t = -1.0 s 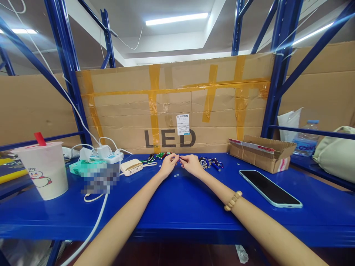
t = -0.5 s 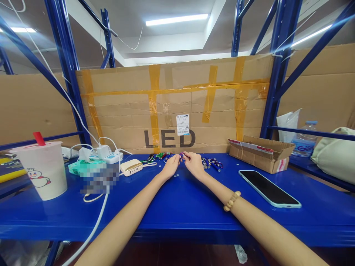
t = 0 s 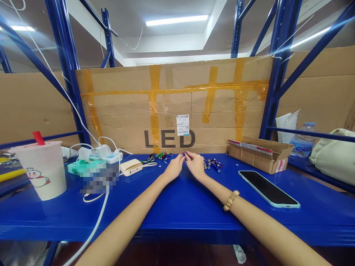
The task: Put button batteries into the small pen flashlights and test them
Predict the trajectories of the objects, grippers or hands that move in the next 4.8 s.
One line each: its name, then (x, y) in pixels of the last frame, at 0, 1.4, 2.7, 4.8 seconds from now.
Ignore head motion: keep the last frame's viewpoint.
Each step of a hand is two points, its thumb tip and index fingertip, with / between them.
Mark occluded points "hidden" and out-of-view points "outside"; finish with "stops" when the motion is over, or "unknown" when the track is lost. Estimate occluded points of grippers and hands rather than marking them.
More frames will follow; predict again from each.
right hand: (187, 154)/(183, 155) (180, 161)/(180, 167) stops

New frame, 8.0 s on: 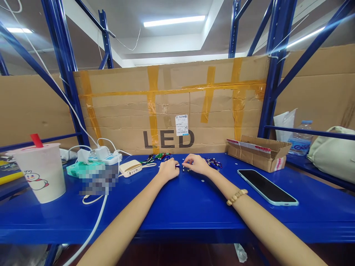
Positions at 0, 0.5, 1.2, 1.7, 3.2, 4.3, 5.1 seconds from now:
left hand: (176, 168)/(179, 166) (183, 168)/(185, 162) (165, 164)/(162, 161) (174, 165)/(174, 160) (179, 166)/(184, 164) (182, 160)/(182, 159) (179, 155)/(179, 163)
right hand: (183, 164)/(184, 165) (193, 167)/(188, 168) (198, 165)/(191, 167) (190, 164)/(186, 165) (187, 165)/(183, 161) (184, 153)/(183, 155) (177, 162)/(178, 164)

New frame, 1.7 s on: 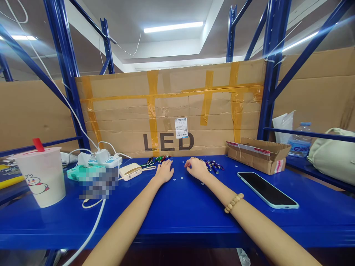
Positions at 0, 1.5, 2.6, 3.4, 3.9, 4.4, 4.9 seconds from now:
left hand: (173, 168)/(174, 163) (178, 169)/(183, 167) (181, 163)/(182, 162) (178, 158)/(179, 165) stops
right hand: (190, 167)/(186, 168) (187, 168)/(183, 164) (184, 156)/(182, 158) (177, 165)/(178, 167) (179, 162)/(177, 160) (176, 167)/(174, 167) (176, 167)/(177, 172)

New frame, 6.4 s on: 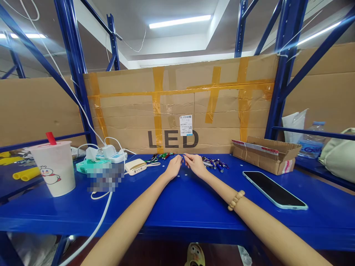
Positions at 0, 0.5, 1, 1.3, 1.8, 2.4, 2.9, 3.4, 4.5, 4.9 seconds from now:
left hand: (181, 156)/(183, 164) (182, 157)/(184, 159) (181, 157)/(184, 158) (183, 156)/(185, 159) (184, 159)/(186, 160) (185, 159)/(187, 162) (183, 158)/(185, 162) (185, 159)/(185, 160) stops
right hand: (184, 156)/(184, 164) (201, 155)/(200, 155) (201, 156)/(199, 155) (185, 155)/(184, 155) (188, 158)/(186, 158) (187, 158)/(186, 159) (186, 156)/(185, 158) (187, 158)/(186, 160) stops

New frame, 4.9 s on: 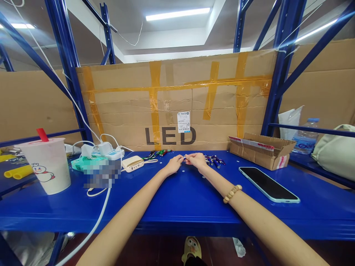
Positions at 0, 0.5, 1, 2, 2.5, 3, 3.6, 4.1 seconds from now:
blue-violet pen flashlight: (185, 158) (183, 154) (200, 153) hidden hidden hidden hidden hidden
left hand: (183, 157)/(185, 162) (184, 155)/(186, 157) (181, 153)/(182, 157) (183, 161)/(182, 160) (165, 157)/(164, 154) (159, 159)/(155, 157) (169, 159)/(169, 159) (168, 159)/(172, 160)
right hand: (184, 155)/(184, 158) (183, 150)/(183, 153) (197, 145)/(198, 148) (192, 158)/(189, 157) (186, 164)/(182, 165) (194, 160)/(190, 158) (191, 160)/(188, 158) (181, 165)/(183, 164)

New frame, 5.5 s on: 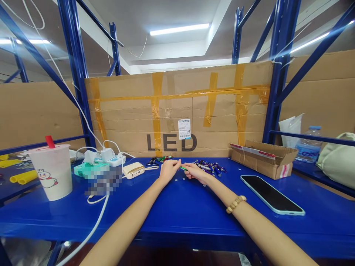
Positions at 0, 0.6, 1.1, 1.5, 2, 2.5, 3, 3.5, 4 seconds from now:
left hand: (181, 160)/(178, 171) (176, 159)/(176, 170) (177, 160)/(174, 171) (178, 160)/(174, 171) (176, 158)/(178, 160) (178, 157)/(179, 168) stops
right hand: (180, 164)/(178, 167) (181, 161)/(182, 167) (179, 171)/(179, 174) (180, 171)/(183, 176) (178, 165)/(178, 167) (179, 165)/(180, 165) (179, 168)/(177, 164) (179, 169)/(179, 174) (180, 168)/(181, 175)

